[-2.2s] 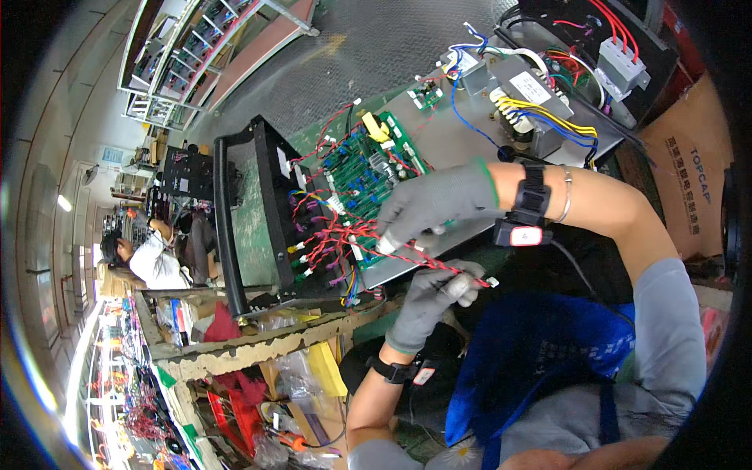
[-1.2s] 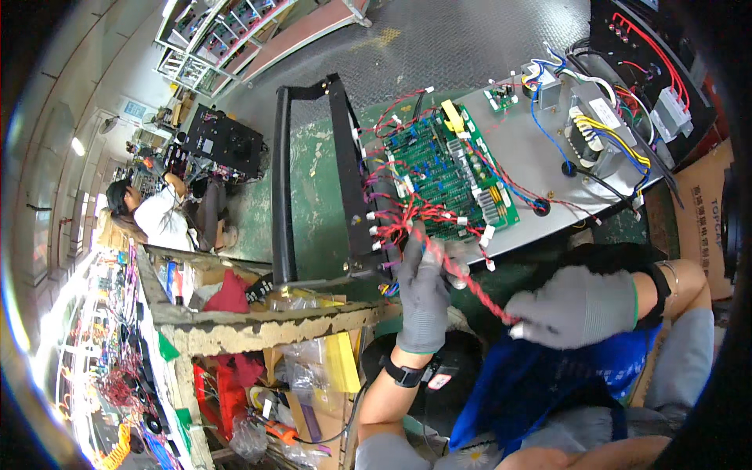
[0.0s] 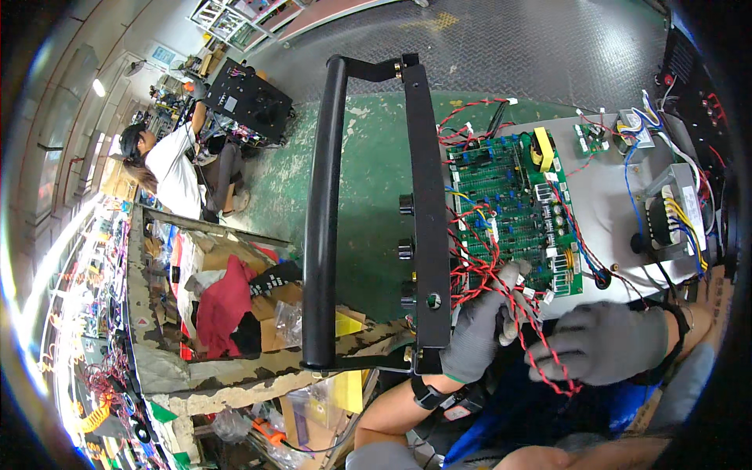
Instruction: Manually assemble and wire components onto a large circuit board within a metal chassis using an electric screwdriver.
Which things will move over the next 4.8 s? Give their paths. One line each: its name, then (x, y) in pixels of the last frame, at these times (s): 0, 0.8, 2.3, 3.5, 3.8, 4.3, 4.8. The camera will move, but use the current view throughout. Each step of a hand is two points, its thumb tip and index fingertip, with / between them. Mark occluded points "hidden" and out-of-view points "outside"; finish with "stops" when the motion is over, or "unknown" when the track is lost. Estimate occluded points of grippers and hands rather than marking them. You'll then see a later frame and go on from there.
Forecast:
long red-black twisted wire with white connector: (543, 347) (538, 328) (525, 198) (513, 220) (514, 231) (513, 235) (510, 214)
bundle of red-black twisted wires: (491, 280) (488, 284) (474, 258) (482, 276) (485, 280) (478, 278) (478, 263)
right hand: (559, 372)/(537, 368) (572, 327)/(554, 313) (555, 91)/(527, 76) (467, 203)/(452, 202) (460, 198)/(451, 195) (459, 197)/(449, 194) (471, 183)/(454, 176)

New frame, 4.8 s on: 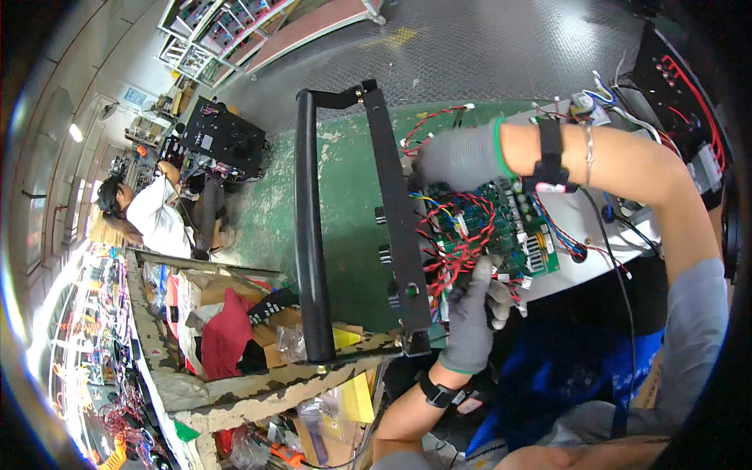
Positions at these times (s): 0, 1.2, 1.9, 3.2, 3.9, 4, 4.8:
bundle of red-black twisted wires: (458, 261) (439, 279) (439, 288) (438, 283) (432, 278) stops
red-black twisted wire with white connector: hidden (455, 223) (439, 224) (430, 214) (408, 199) (409, 199) (406, 189)
left hand: (483, 260)/(503, 264) (437, 289)/(457, 292) (428, 305)/(446, 300) (447, 292)/(458, 285) (438, 296)/(452, 294) (438, 296)/(451, 295) (431, 297)/(443, 294)
right hand: (441, 189)/(425, 186) (456, 256)/(453, 243) (439, 235)/(442, 225) (438, 216)/(437, 207) (417, 204)/(420, 192) (419, 207)/(422, 194) (415, 194)/(412, 185)

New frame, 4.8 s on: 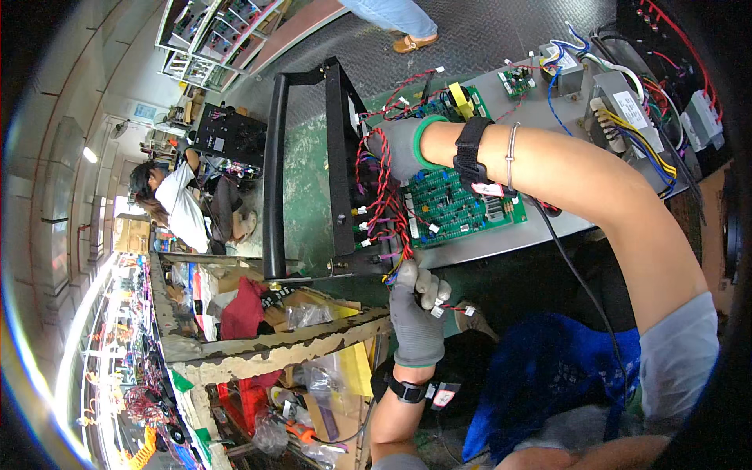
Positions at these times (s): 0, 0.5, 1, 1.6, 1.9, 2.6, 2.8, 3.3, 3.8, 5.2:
bundle of red-black twisted wires: (404, 241) (428, 238) (433, 233) (447, 239) (445, 242) (431, 247) (433, 248) (434, 239) (425, 238) (425, 218)
red-black twisted wire with white connector: (383, 164) (398, 163) (398, 163) (398, 163) (398, 163) (398, 163) (398, 163) hidden hidden hidden
multicolored cable with white connector: (391, 274) (391, 274) (391, 274) (413, 279) (449, 296) (436, 303) (427, 309) (403, 299) (400, 323) (433, 291)
left hand: (405, 263)/(418, 261) (460, 283)/(474, 266) (472, 297)/(468, 281) (426, 289)/(428, 289) (473, 322)/(479, 308) (447, 318)/(443, 302) (441, 320)/(436, 304) (408, 300)/(399, 291) (426, 313)/(393, 289) (430, 291)/(415, 284)
right hand: (397, 169)/(395, 161) (430, 172)/(437, 162) (456, 256)/(474, 263) (473, 272)/(488, 275) (463, 280)/(488, 279) (421, 299)/(445, 295) (409, 298)/(433, 304) (426, 282)/(454, 289) (440, 314)/(412, 283) (446, 271)/(441, 277)

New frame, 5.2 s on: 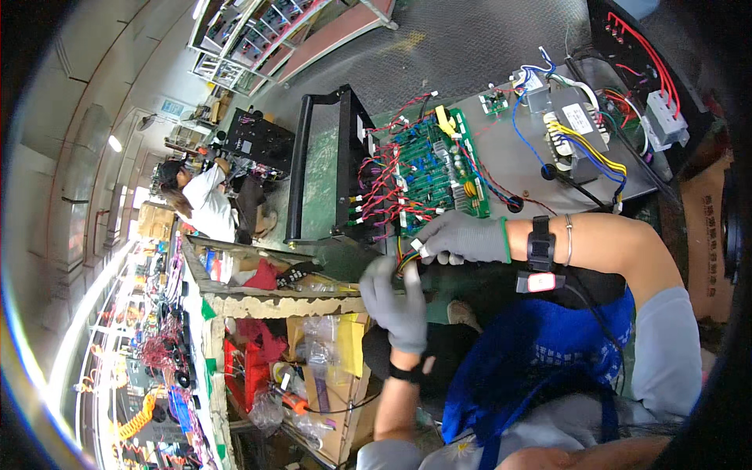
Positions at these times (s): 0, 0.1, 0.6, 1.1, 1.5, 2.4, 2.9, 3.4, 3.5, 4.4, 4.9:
bundle of red-black twisted wires: (411, 211) (408, 211) (397, 208) (408, 208) (413, 203) (405, 187) stops
multicolored cable with white connector: (407, 260) (401, 263) (384, 243) (378, 221) (370, 211) (366, 192) (360, 190) (361, 191) (361, 191) hidden hidden
left hand: (411, 268)/(400, 261) (430, 280)/(435, 276) (403, 237)/(418, 245) (398, 218)/(393, 233) (391, 209)/(391, 221) (386, 196)/(380, 197) (381, 190)/(378, 202) (380, 194)/(373, 202) (381, 194)/(374, 201) (384, 198)/(379, 201) (394, 201)/(391, 201)
right hand: (424, 253)/(422, 259) (421, 258)/(415, 261) (429, 234)/(420, 231) (443, 237)/(436, 229) (448, 257)/(443, 245) (446, 205)/(433, 173) (443, 214)/(433, 176) (442, 213)/(432, 177) (441, 214)/(433, 178) (439, 210)/(432, 177) (451, 211)/(436, 179)

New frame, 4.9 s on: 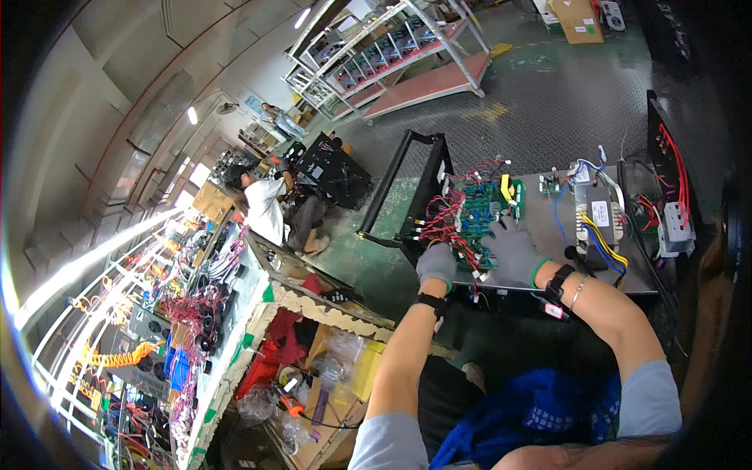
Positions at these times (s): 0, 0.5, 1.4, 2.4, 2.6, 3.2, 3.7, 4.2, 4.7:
multicolored cable with white connector: hidden hidden (428, 253) (426, 255) (427, 256) (428, 267) stops
left hand: (448, 256)/(445, 255) (450, 261)/(447, 261) (445, 267)/(438, 262) (441, 266)/(434, 269) (443, 269)/(435, 271) (447, 275)/(438, 282) (444, 278)/(436, 281) (446, 278)/(439, 281) (450, 276)/(445, 277)
right hand: (494, 275)/(489, 244) (497, 280)/(491, 250) (470, 262)/(485, 232) (458, 244)/(449, 225) (453, 249)/(449, 238) (451, 259)/(449, 247) (454, 257)/(450, 249) (445, 254)/(444, 249) (453, 256)/(450, 242)

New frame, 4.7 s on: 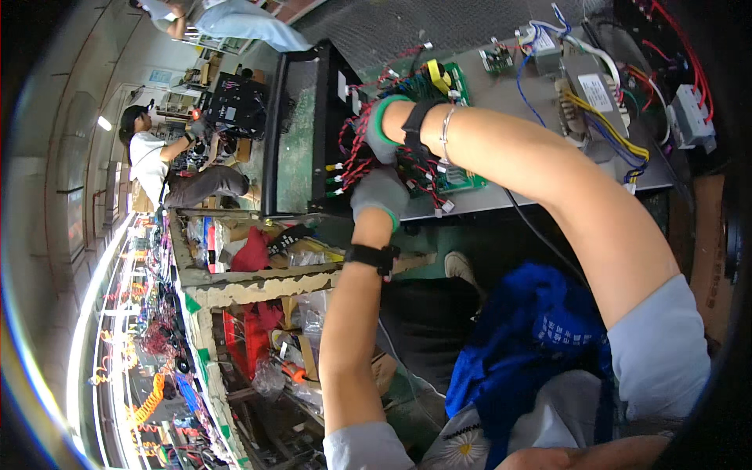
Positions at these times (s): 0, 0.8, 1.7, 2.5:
multicolored cable with white connector: (368, 188) (378, 194) (392, 201) hidden
left hand: (394, 186)/(390, 187) (417, 210)/(408, 208) (404, 177)/(408, 169) (401, 158)/(409, 157)
right hand: (390, 162)/(383, 145) (400, 176)/(391, 143) (420, 153)/(406, 131) (407, 146)/(397, 128)

